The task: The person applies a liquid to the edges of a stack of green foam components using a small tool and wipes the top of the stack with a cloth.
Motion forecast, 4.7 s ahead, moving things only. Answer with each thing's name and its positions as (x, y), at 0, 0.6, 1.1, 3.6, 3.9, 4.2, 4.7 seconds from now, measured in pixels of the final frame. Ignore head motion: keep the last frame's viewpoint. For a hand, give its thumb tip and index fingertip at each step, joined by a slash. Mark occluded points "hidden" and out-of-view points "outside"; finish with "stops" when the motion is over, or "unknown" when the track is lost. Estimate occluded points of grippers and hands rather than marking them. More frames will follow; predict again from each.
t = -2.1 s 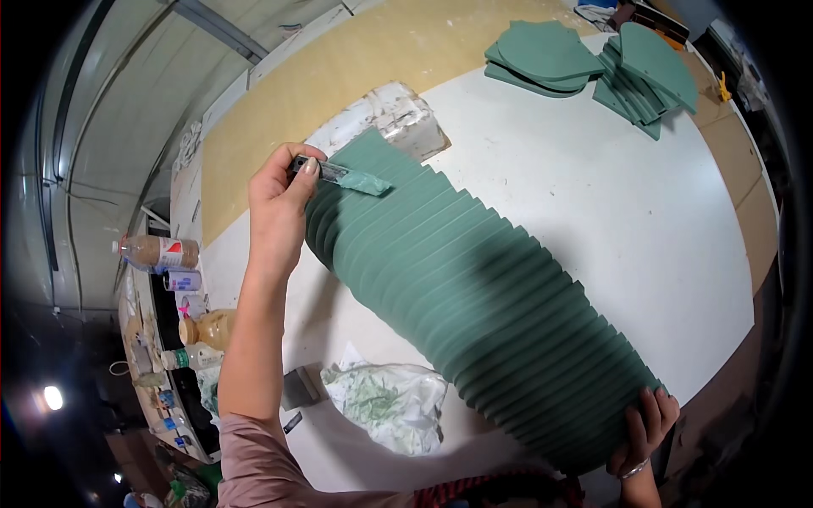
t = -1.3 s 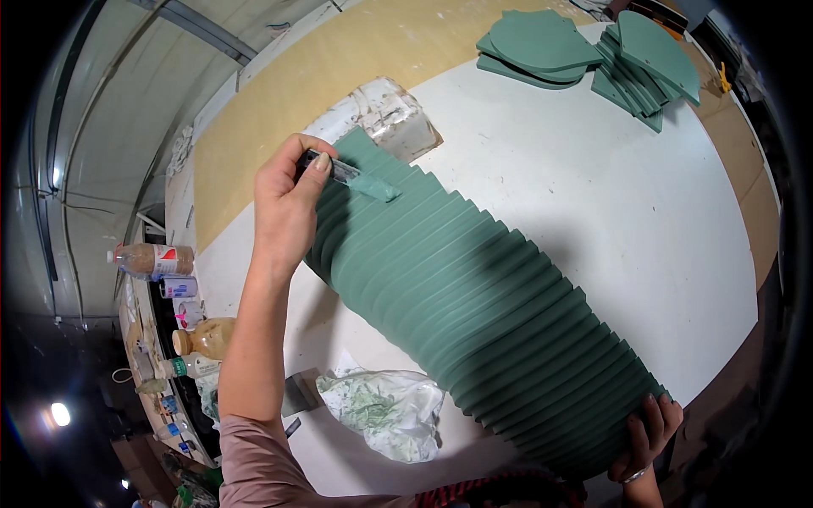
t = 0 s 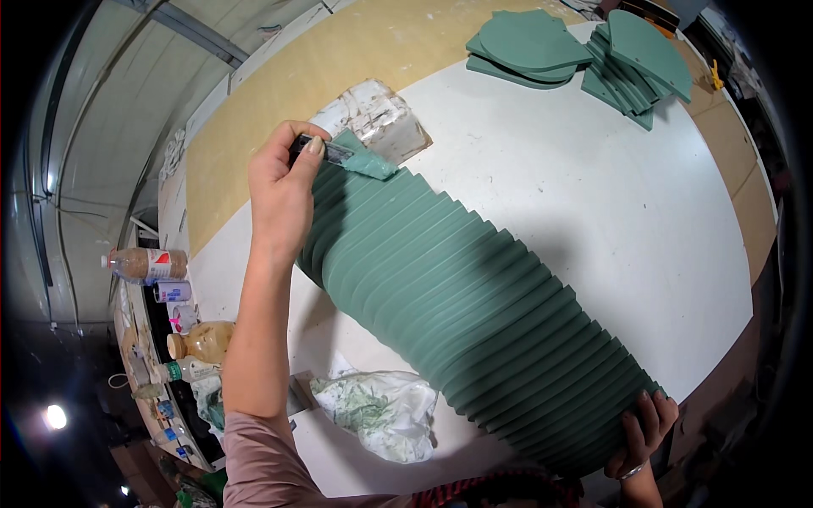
small metal blade with green putty: (344, 156) (341, 170) (278, 180) (312, 133) (313, 132) (317, 128) (321, 128)
left hand: (318, 143)/(327, 143) (317, 154)/(323, 155) (252, 171)/(260, 168) (286, 123)/(292, 122) (289, 119)/(295, 121) (294, 114)/(299, 113) (298, 115)/(305, 113)

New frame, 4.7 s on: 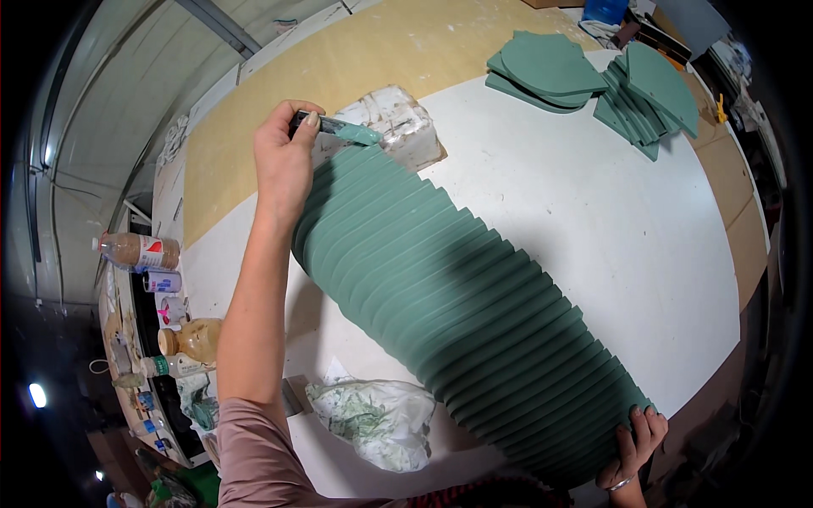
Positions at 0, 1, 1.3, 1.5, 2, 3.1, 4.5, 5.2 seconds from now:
small metal blade with green putty: (338, 128) (288, 156) (326, 140) (332, 131) (323, 121) (322, 212) (311, 210) (322, 201)
left hand: (316, 112)/(323, 112) (264, 145)/(270, 142) (301, 122)/(308, 122) (310, 116)/(317, 117) (300, 111)/(306, 112) (297, 191)/(299, 191) (287, 188)/(292, 188) (297, 182)/(302, 182)

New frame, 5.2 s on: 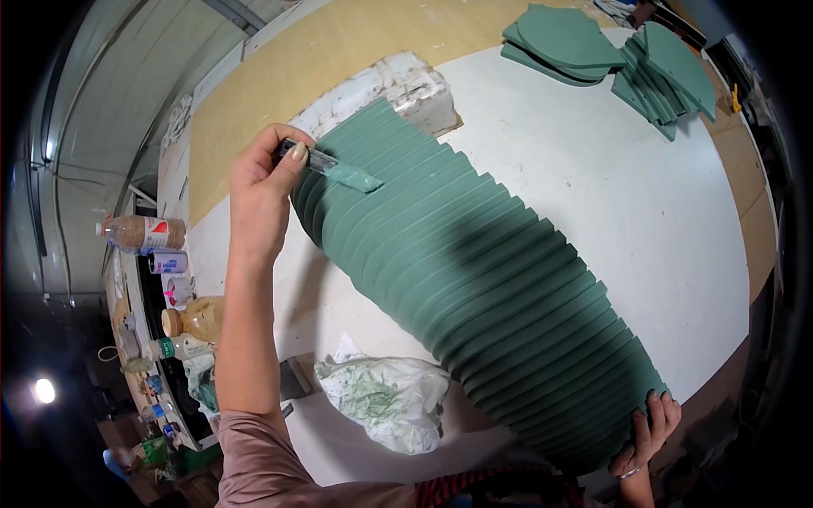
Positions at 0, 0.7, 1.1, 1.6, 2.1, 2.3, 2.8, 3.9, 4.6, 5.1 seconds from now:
small metal blade with green putty: (333, 168) (321, 177) (318, 180) (338, 174) (333, 167) (338, 168) (383, 191) (473, 179) (468, 182) (362, 227)
long ribbed stack of green foam pieces: (475, 282) (474, 284) (475, 283) (477, 285) (478, 284) (475, 287) (485, 296) (490, 313) (500, 318) (494, 315)
left hand: (307, 149)/(312, 149) (294, 155)/(300, 153) (294, 159)/(298, 160) (311, 150)/(318, 151) (306, 144)/(313, 145) (304, 148)/(310, 146) (354, 162)/(356, 161) (457, 144)/(455, 145) (444, 143)/(444, 144) (317, 224)/(335, 206)
right hand: (631, 443)/(641, 412) (628, 444)/(641, 413) (629, 443)/(642, 412) (629, 444)/(641, 413) (624, 446)/(638, 414) (623, 447)/(635, 416) (620, 448)/(629, 416) (617, 450)/(622, 417) (619, 448)/(622, 418) (626, 439)/(624, 412)

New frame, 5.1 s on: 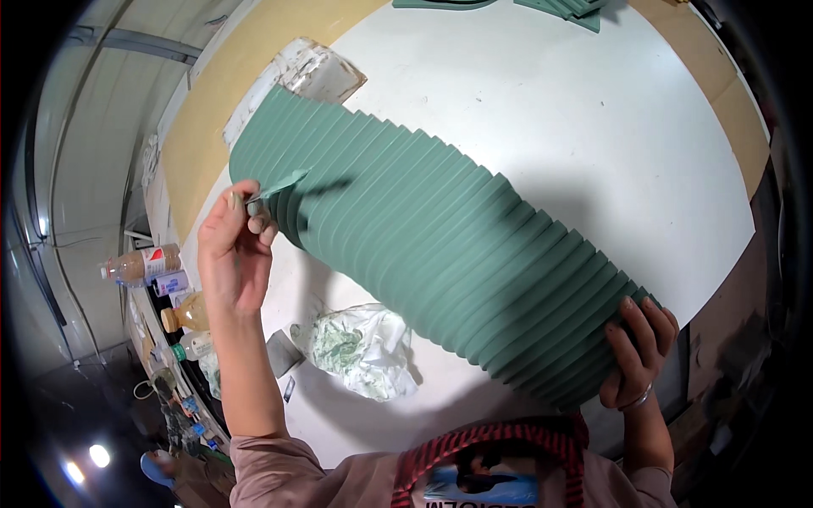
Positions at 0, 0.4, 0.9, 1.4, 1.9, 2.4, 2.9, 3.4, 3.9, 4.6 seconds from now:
small metal blade with green putty: (273, 189) (276, 268) (308, 291) (340, 300) (340, 297) (401, 318) stops
long ribbed stack of green foam pieces: (434, 245) (426, 233) (434, 237) (441, 241) (436, 241) (437, 244) (444, 248) (452, 259) stops
left hand: (233, 196)/(250, 179) (249, 271)/(267, 262) (290, 322)/(301, 300) (336, 335)/(342, 316) (348, 324)/(350, 310) (382, 336)/(383, 332) (379, 337)/(380, 332) (374, 335)/(375, 332) (373, 335)/(377, 334) (367, 337)/(372, 336)
right hand: (618, 363)/(610, 330) (622, 355)/(616, 317) (618, 351)/(615, 306) (620, 352)/(619, 300) stops

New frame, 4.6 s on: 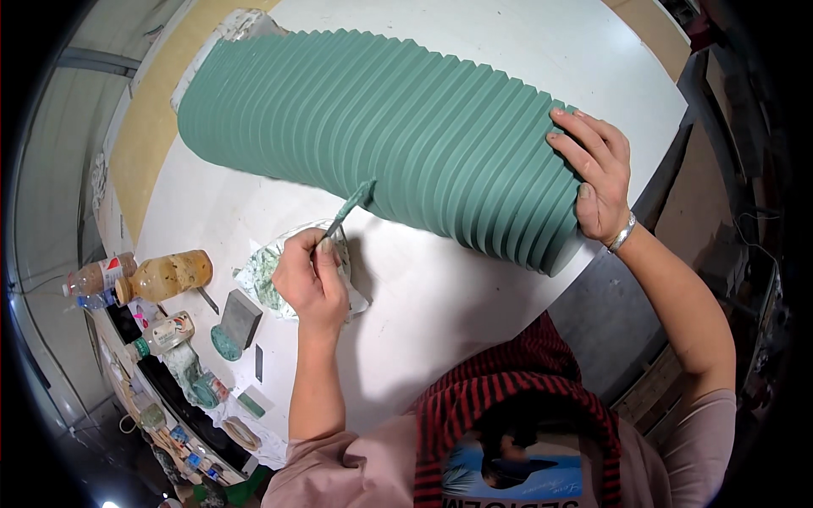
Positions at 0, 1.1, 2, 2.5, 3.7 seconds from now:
small metal blade with green putty: (346, 211) (343, 204) (324, 227) (310, 220) (341, 206)
long ribbed stack of green foam pieces: (386, 132) (386, 131) (387, 133) (371, 131) (374, 120)
left hand: (317, 237)/(322, 238) (315, 230)/(319, 229) (311, 254)/(311, 253) (303, 245)/(305, 247) (321, 233)/(325, 235)

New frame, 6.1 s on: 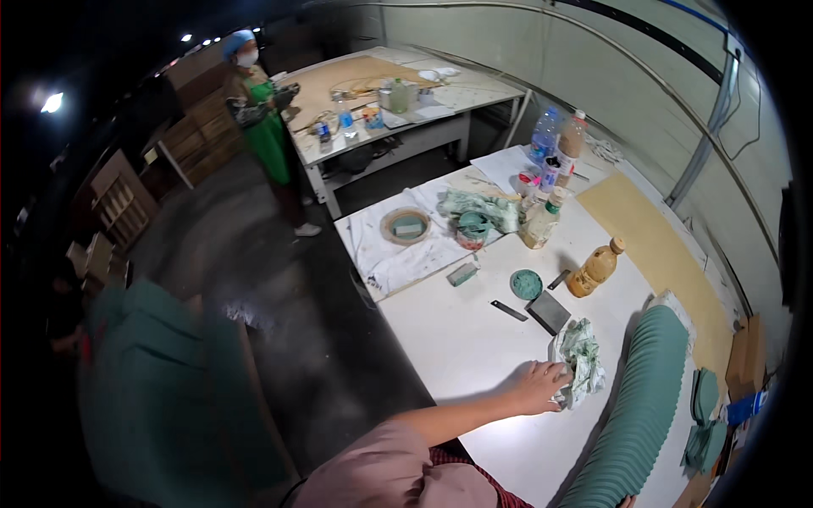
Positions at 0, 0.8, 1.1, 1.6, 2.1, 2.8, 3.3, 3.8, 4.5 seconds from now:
long ribbed stack of green foam pieces: (638, 406) (633, 410) (630, 428) (634, 439) (630, 449) (627, 469) (627, 460) (627, 465) (630, 457)
green-stained white cloth: (578, 363) (610, 444) (569, 439) (611, 458) (553, 473) outside (623, 477) (619, 455) (620, 485)
left hand: (554, 406)/(568, 372) (593, 476)/(600, 465) (556, 458)/(570, 439) (578, 472)/(602, 461) (539, 480)/(552, 477) outside (607, 491)/(617, 486) (596, 476)/(616, 466) (602, 488)/(611, 495)
right hand: outside/(631, 496) (609, 490)/(627, 475) (610, 500)/(627, 485) (595, 507)/(617, 493) (597, 505)/(619, 490) outside/(622, 499) (597, 504)/(618, 491) outside outside

